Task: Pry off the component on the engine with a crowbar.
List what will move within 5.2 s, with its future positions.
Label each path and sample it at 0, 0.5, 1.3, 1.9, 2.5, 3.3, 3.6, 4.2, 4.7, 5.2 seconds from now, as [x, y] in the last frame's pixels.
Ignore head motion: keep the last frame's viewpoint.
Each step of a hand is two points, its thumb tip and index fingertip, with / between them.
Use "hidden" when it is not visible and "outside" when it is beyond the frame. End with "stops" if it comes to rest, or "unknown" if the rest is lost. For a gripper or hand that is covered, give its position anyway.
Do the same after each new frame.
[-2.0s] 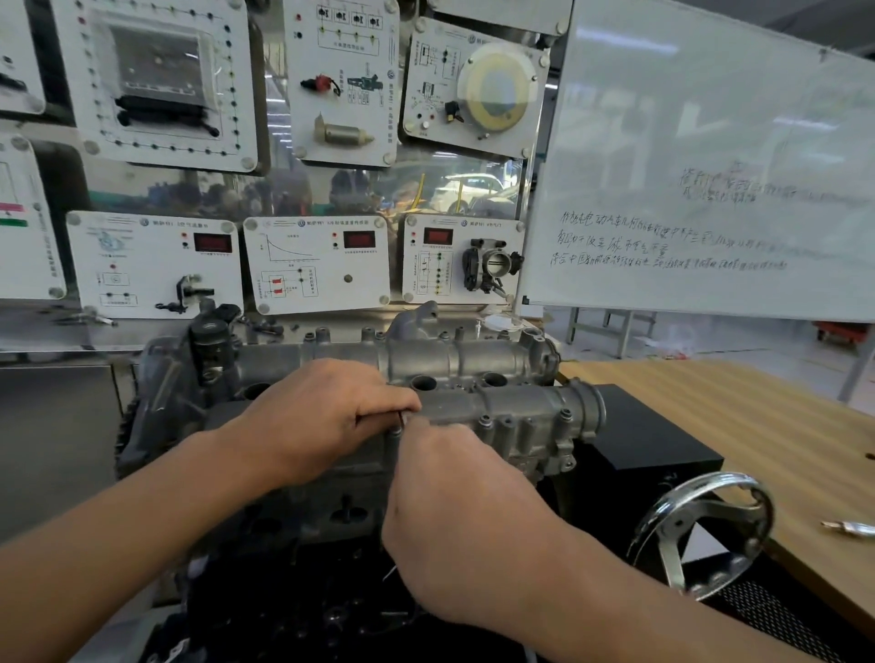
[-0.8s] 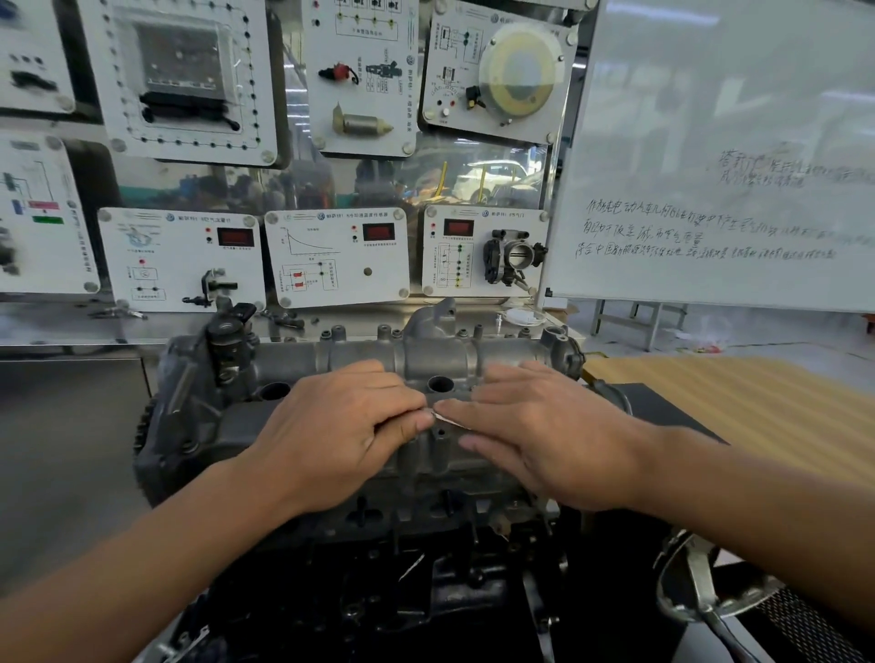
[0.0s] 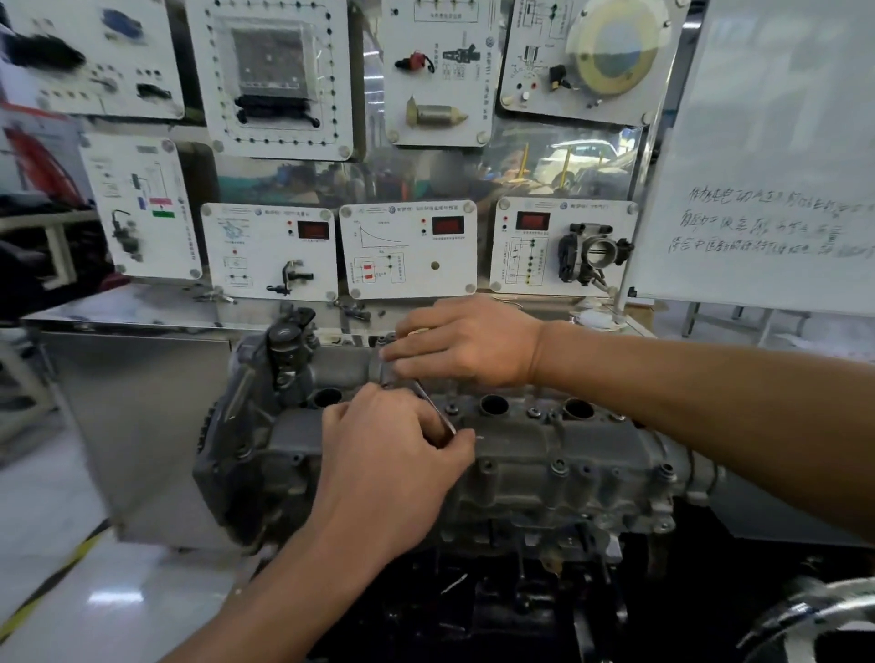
silver L-shaped hex key: [429, 402] [440, 332] [387, 464] [355, 497] [378, 481] [360, 456] [380, 465] [394, 458] [398, 448] [398, 444]
left hand: [479, 422]/[425, 472] [458, 325]/[414, 374] [352, 435]/[380, 427] [344, 440]/[370, 436] [342, 447]/[364, 433] [329, 439]/[360, 420] [333, 442]/[362, 420] [339, 440]/[357, 417] [341, 437]/[358, 411] [341, 432]/[360, 409]
right hand: [421, 363]/[402, 364] [452, 334]/[452, 333] [380, 488]/[441, 525] [320, 524]/[379, 588] [361, 507]/[427, 560] [374, 519]/[360, 485] [384, 500]/[361, 466] [412, 481]/[372, 441] [419, 473]/[376, 438] [424, 459]/[377, 424]

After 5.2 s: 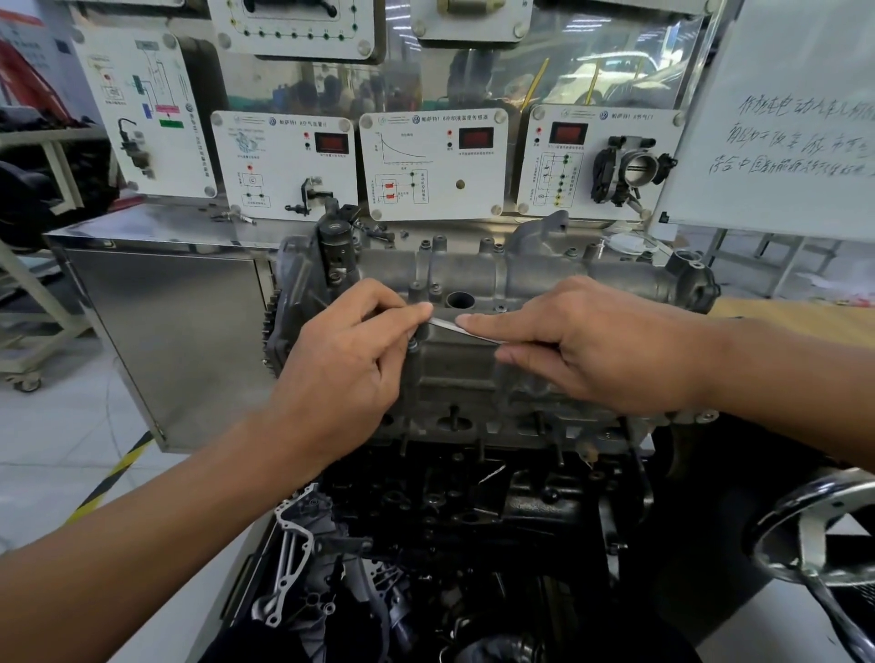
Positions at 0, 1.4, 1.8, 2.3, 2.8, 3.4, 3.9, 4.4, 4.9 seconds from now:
silver L-shaped hex key: [462, 329] [412, 313] [357, 303] [333, 338] [324, 362] [373, 321] [369, 277] [378, 306] [379, 288]
left hand: [403, 320]/[421, 299] [415, 290]/[423, 279] [321, 302]/[345, 300] [316, 305]/[338, 313] [312, 302]/[325, 321] [344, 312]/[332, 323] [326, 300]/[342, 303] [339, 316]/[337, 322] [340, 304]/[342, 310]
right hand: [493, 341]/[442, 310] [392, 256]/[401, 262] [352, 316]/[416, 328] [321, 346]/[380, 375] [304, 385]/[370, 416] [390, 329]/[430, 334] [401, 274]/[441, 287] [425, 301]/[471, 309] [426, 272]/[450, 279]

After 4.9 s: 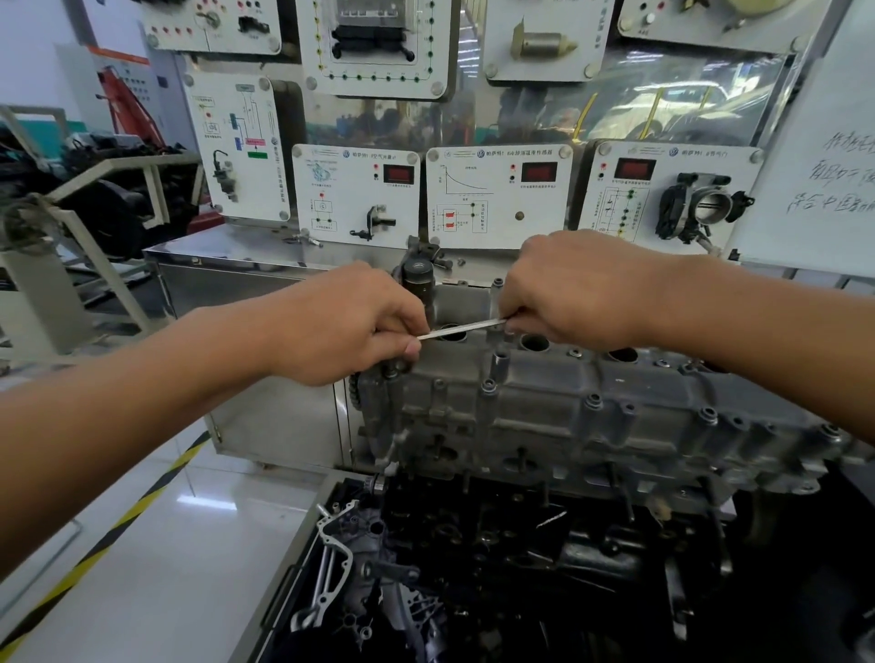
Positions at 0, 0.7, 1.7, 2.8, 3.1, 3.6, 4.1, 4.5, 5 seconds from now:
silver L-shaped hex key: [462, 329] [433, 384] [399, 404] [449, 388] [467, 335] [484, 193] [488, 240] [478, 256] [476, 255]
left hand: [426, 343]/[425, 348] [406, 350]/[429, 355] [388, 355]/[409, 357] [406, 354]/[410, 361] [408, 349]/[422, 339] [433, 188]/[444, 176] [445, 245]/[458, 241] [457, 234]/[457, 252] [442, 235]/[441, 261]
right hand: [508, 315]/[531, 324] [436, 423]/[526, 464] [390, 438]/[465, 489] [474, 413]/[523, 462] [523, 325]/[547, 346] [526, 208]/[544, 242] [522, 240]/[533, 269] [511, 252]/[512, 273] [509, 257]/[513, 283]

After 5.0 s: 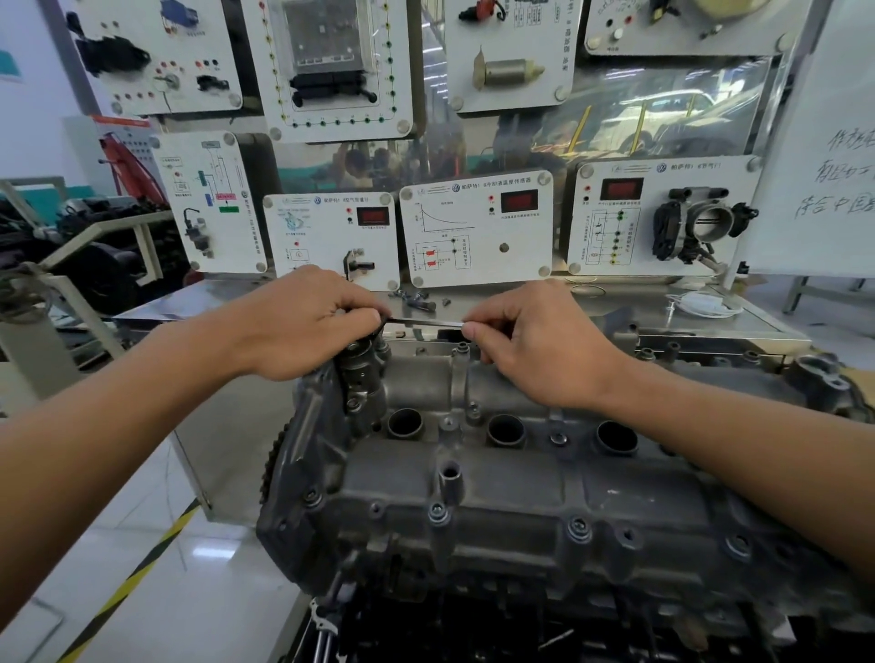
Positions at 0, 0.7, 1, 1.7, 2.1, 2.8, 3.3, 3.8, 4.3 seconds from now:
silver L-shaped hex key: [427, 323] [429, 326] [437, 325] [435, 319] [434, 318] [434, 315] [395, 283] [340, 252] [383, 241]
left hand: [382, 303]/[389, 331] [396, 336]/[403, 320] [401, 333]/[412, 320] [403, 303]/[400, 318] [383, 321]/[394, 328] [387, 320]/[388, 327] [403, 308]/[382, 315] [376, 308]/[365, 307] [397, 249]/[380, 278]
right hand: [466, 322]/[474, 353] [472, 323]/[480, 350] [468, 323]/[475, 342] [477, 314]/[516, 324] [475, 317]/[513, 324] [474, 308]/[509, 317] [415, 267]/[415, 278] [361, 277]/[353, 280] [388, 215]/[405, 215]

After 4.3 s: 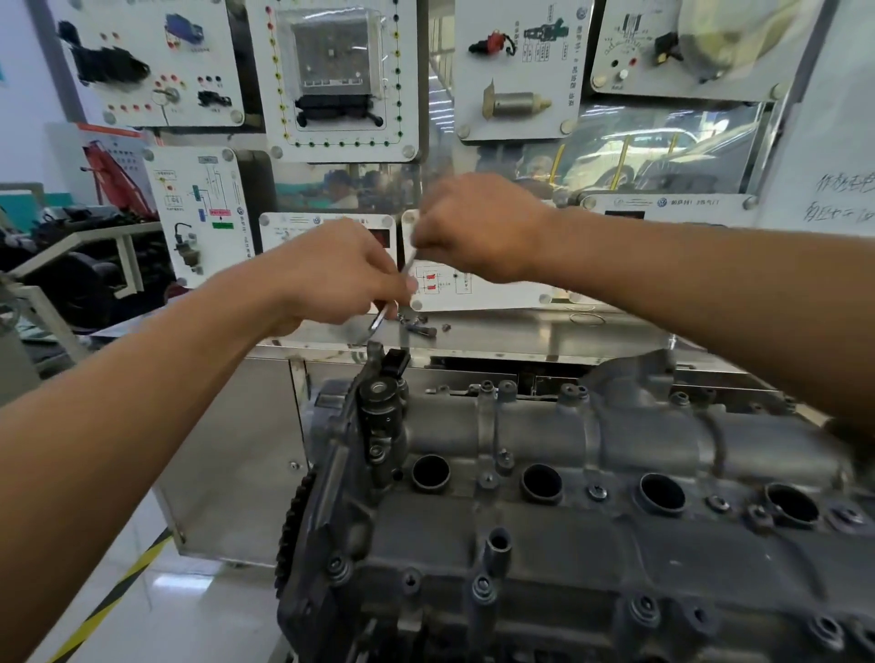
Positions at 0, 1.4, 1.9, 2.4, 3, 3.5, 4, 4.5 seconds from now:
silver L-shaped hex key: [406, 272] [546, 384] [540, 378] [549, 375] [477, 365] [477, 364] [541, 307] [656, 391]
left hand: [422, 282]/[404, 312] [490, 362]/[506, 361] [489, 366]/[503, 362] [514, 364]/[501, 374] [488, 352]/[477, 368] [479, 345]/[480, 356] [509, 327]/[504, 339] [596, 367]/[601, 377]
right hand: [412, 246]/[426, 245] [602, 402]/[662, 414] [572, 394]/[609, 411] [581, 390]/[608, 387] [460, 310]/[443, 310] [480, 318]/[480, 324] [587, 290]/[596, 293] [703, 410]/[756, 441]

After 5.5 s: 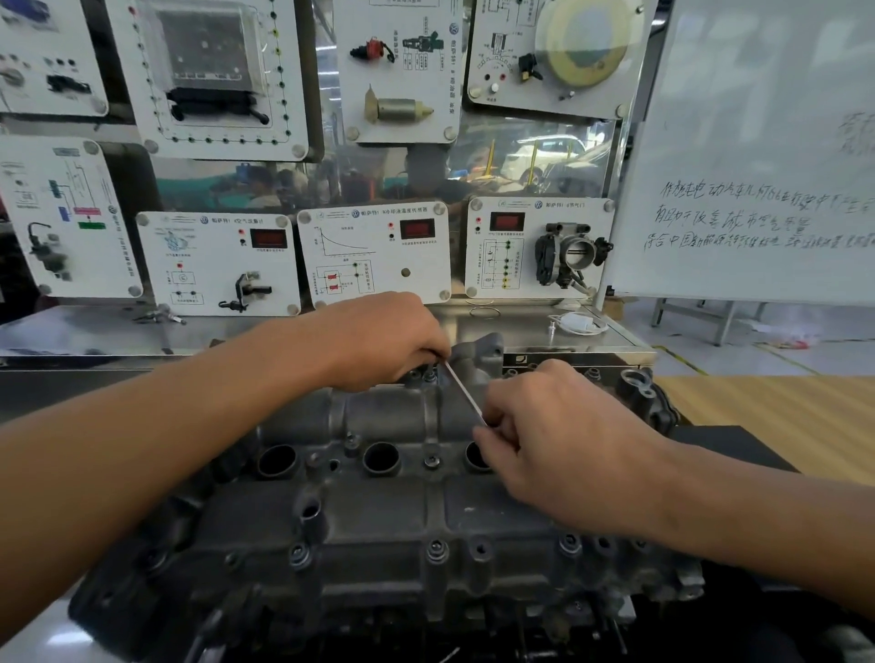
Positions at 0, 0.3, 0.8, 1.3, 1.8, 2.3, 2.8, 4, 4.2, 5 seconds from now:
silver L-shaped hex key: [465, 391] [465, 393] [465, 383] [434, 392] [441, 391] [436, 372] [444, 381] [456, 371] [475, 369] [480, 357]
left hand: [439, 350]/[451, 359] [433, 356]/[447, 358] [413, 352]/[446, 336] [437, 342]/[435, 355] [442, 342]/[438, 357] [443, 334]/[410, 368] [450, 341]/[428, 365] [440, 338]/[414, 380] [445, 333]/[434, 372] [441, 351]/[414, 378]
right hand: [467, 419]/[505, 434] [473, 420]/[504, 438] [487, 407]/[507, 446] [440, 421]/[456, 458] [447, 422]/[454, 441] [441, 413]/[444, 435] [458, 414]/[452, 427] [485, 400]/[488, 406] [502, 386]/[510, 393] [510, 364]/[537, 376]

